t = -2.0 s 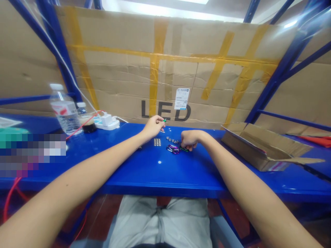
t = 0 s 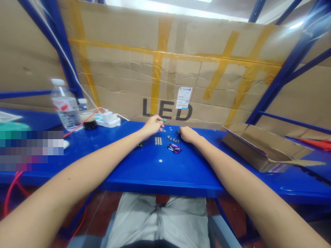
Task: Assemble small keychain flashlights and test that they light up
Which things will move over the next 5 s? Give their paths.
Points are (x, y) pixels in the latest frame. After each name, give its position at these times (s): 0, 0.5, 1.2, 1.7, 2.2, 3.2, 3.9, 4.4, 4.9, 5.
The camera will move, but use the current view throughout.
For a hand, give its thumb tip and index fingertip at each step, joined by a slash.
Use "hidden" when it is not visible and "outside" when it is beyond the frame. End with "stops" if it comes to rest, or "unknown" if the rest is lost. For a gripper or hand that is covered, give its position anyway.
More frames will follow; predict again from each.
green end cap with keychain clip: hidden (176, 126) (169, 126) (171, 123) (171, 123) (172, 124) (169, 123) (169, 122) (170, 122) (172, 121)
left hand: (162, 121)/(163, 121) (166, 122)/(165, 124) (168, 124)/(163, 128) (168, 122)/(166, 127) (169, 124)/(170, 126) (168, 124)/(169, 125) (169, 122)/(167, 127) (168, 122)/(165, 126) (167, 119)/(164, 124) (164, 118)/(164, 121)
right hand: (180, 133)/(180, 134) (176, 127)/(178, 130) (169, 128)/(166, 130) (171, 123)/(171, 128) unknown

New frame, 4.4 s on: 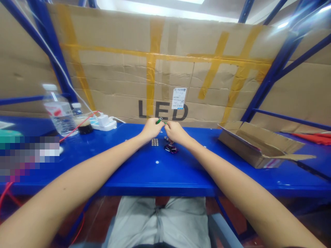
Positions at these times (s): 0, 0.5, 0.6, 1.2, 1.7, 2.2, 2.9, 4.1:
green keychain flashlight body: (159, 121) (159, 120) (162, 119) (165, 123) (164, 122) (164, 120) (164, 124) (165, 126)
left hand: (164, 123)/(161, 127) (163, 120)/(160, 126) (160, 119)/(160, 122) (163, 124)/(163, 124) (163, 124)/(163, 123) (161, 121)/(162, 120) (161, 123)/(164, 124) (163, 125)/(163, 119)

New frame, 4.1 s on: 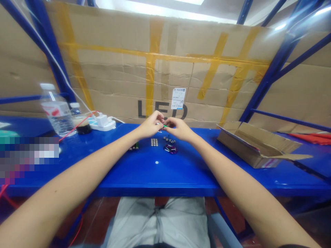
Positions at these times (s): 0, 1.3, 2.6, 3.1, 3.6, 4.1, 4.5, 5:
left hand: (163, 125)/(163, 119) (148, 105)/(162, 112) stops
right hand: (163, 128)/(164, 127) (166, 126)/(164, 125) (166, 126)/(164, 126) (166, 126)/(165, 126) (167, 126)/(165, 125) (168, 124)/(161, 122) stops

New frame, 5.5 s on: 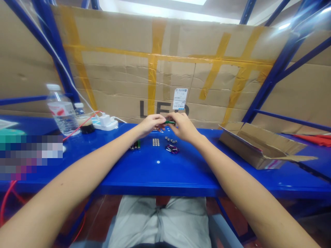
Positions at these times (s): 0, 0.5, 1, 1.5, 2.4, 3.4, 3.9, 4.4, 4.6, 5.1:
green keychain flashlight body: (168, 123) (156, 128) (155, 129) stops
green keychain flashlight body: (139, 144) (139, 144) (139, 144) (139, 144) (139, 144) (140, 144) (160, 129) (168, 128) stops
left hand: (166, 119)/(165, 121) (160, 125)/(159, 125) (158, 127)/(156, 126) (157, 129)/(154, 127) (153, 132)/(152, 130) (140, 151)/(145, 141) (157, 134)/(164, 125) (164, 125)/(166, 122) (154, 132)/(155, 134) (149, 136)/(152, 137)
right hand: (169, 124)/(165, 120) (169, 128)/(169, 114) (171, 127)/(169, 116) (171, 127)/(170, 117) (171, 128)/(169, 118) (169, 129)/(167, 120) (166, 130)/(164, 127) (167, 130)/(168, 128) stops

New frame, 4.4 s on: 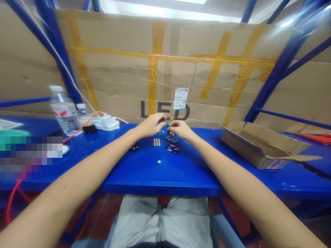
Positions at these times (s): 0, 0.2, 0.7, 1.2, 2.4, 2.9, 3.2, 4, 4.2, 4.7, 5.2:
left hand: (165, 125)/(166, 122) (155, 132)/(155, 134) (149, 136)/(153, 137) (148, 138)/(150, 138) (166, 126)/(169, 124) (167, 125)/(169, 124) (166, 125)/(170, 124) (167, 127)/(169, 127) (166, 125)/(169, 125) (162, 124)/(167, 122) (158, 136)/(156, 138)

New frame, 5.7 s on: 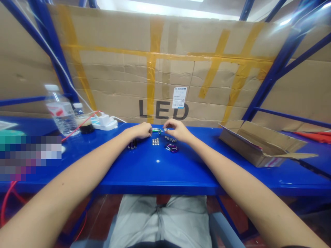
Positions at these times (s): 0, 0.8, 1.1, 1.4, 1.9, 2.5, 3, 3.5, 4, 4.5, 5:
green keychain flashlight body: (166, 130) (166, 130) (167, 129) (167, 126) (167, 126) (169, 124) (171, 122) (173, 130) stops
left hand: (150, 135)/(150, 136) (147, 135)/(149, 137) (152, 132)/(154, 133) (165, 126)/(166, 127) (167, 127)/(169, 126) (161, 123)/(165, 123) (159, 136)/(158, 139) (154, 136)/(156, 139) (154, 137)/(155, 138) (149, 136)/(151, 138) (150, 137)/(154, 138)
right hand: (166, 131)/(165, 129) (168, 132)/(166, 130) (168, 131)/(166, 129) (168, 130)/(166, 127) (165, 129)/(167, 126) (167, 127)/(170, 123) (170, 124)/(172, 121) (174, 134)/(172, 131) (171, 132)/(173, 129) (172, 135)/(172, 131) (171, 133)/(172, 129)

